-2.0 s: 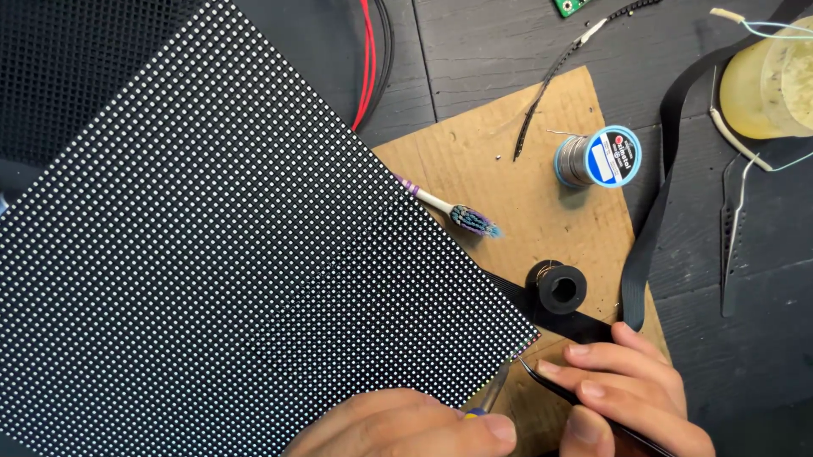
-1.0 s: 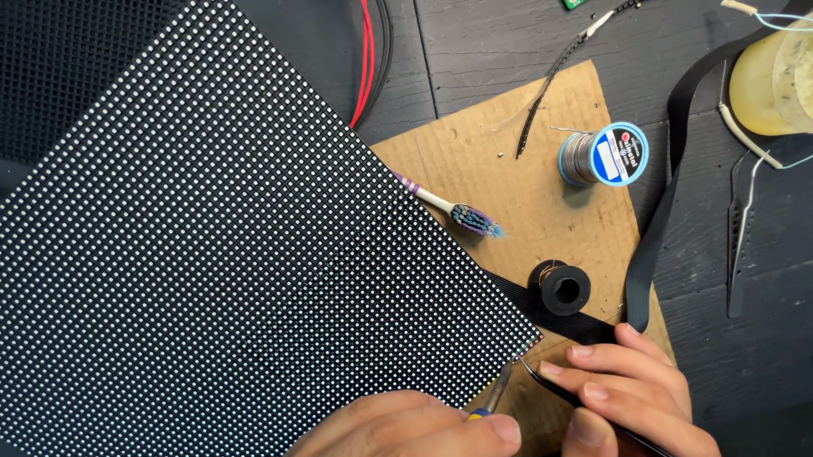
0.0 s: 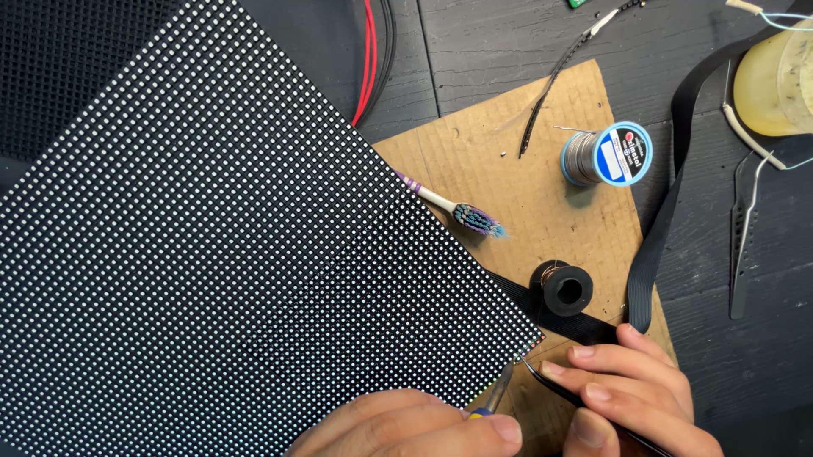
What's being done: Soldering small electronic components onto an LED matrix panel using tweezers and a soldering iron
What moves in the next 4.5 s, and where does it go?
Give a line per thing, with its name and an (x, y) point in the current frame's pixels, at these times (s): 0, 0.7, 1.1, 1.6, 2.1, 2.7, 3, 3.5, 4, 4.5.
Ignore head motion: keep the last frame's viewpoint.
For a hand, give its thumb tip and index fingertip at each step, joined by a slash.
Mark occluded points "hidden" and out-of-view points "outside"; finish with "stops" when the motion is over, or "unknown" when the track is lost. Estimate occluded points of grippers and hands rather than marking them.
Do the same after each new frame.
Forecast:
left hand: outside/(506, 428) outside/(506, 429) (460, 455)/(508, 422) (462, 450)/(507, 422) outside/(505, 431) (460, 447)/(506, 423) (462, 452)/(505, 424) outside/(505, 432) outside/(506, 424) (458, 453)/(507, 423)

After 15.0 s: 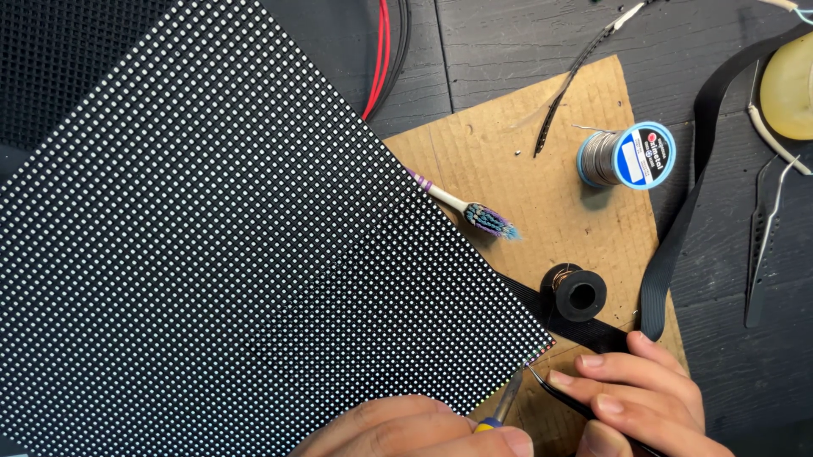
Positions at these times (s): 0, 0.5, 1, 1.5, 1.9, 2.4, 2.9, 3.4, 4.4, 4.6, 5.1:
blue and yellow soldering iron: (489, 424) (486, 428) (485, 441) outside hidden outside outside outside stops
black curved tweezers: (606, 424) (607, 423) (610, 448) outside (754, 380) hidden hidden hidden hidden hidden hidden
blue spool of solder wire: (628, 156) (628, 156) (628, 156) (628, 156) (628, 156) (713, 281) (618, 375) (608, 379) stops
right hand: (612, 411)/(607, 405) (616, 417)/(612, 408) (629, 456)/(627, 433) outside (730, 309)/outside (732, 328)/(749, 270) (642, 426)/(602, 374) (622, 422)/(586, 379) (613, 412)/(577, 380) unknown

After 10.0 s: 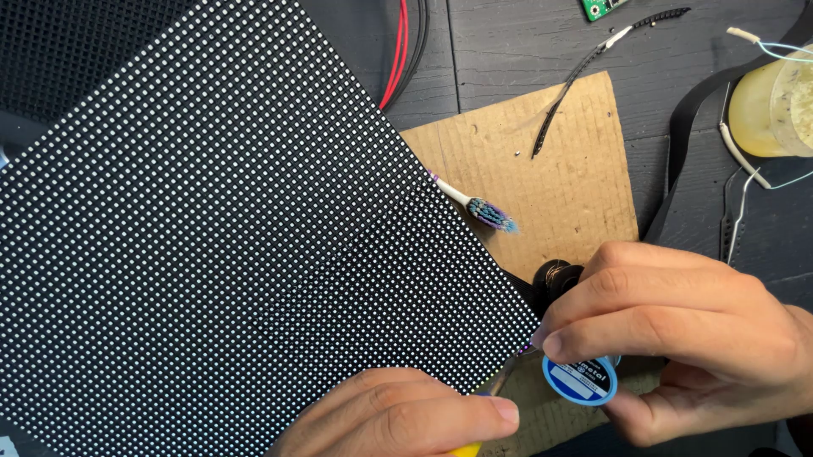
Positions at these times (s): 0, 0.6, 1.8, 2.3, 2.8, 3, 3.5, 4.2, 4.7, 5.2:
blue and yellow soldering iron: (467, 448) outside hidden hidden hidden hidden hidden outside (527, 428) (536, 417)
black curved tweezers: hidden hidden hidden hidden outside outside outside outside outside (731, 445)
blue spool of solder wire: (581, 374) (590, 373) hidden (609, 151) (625, 154) stops
left hand: (449, 438)/(497, 403) outside/(499, 410) unknown

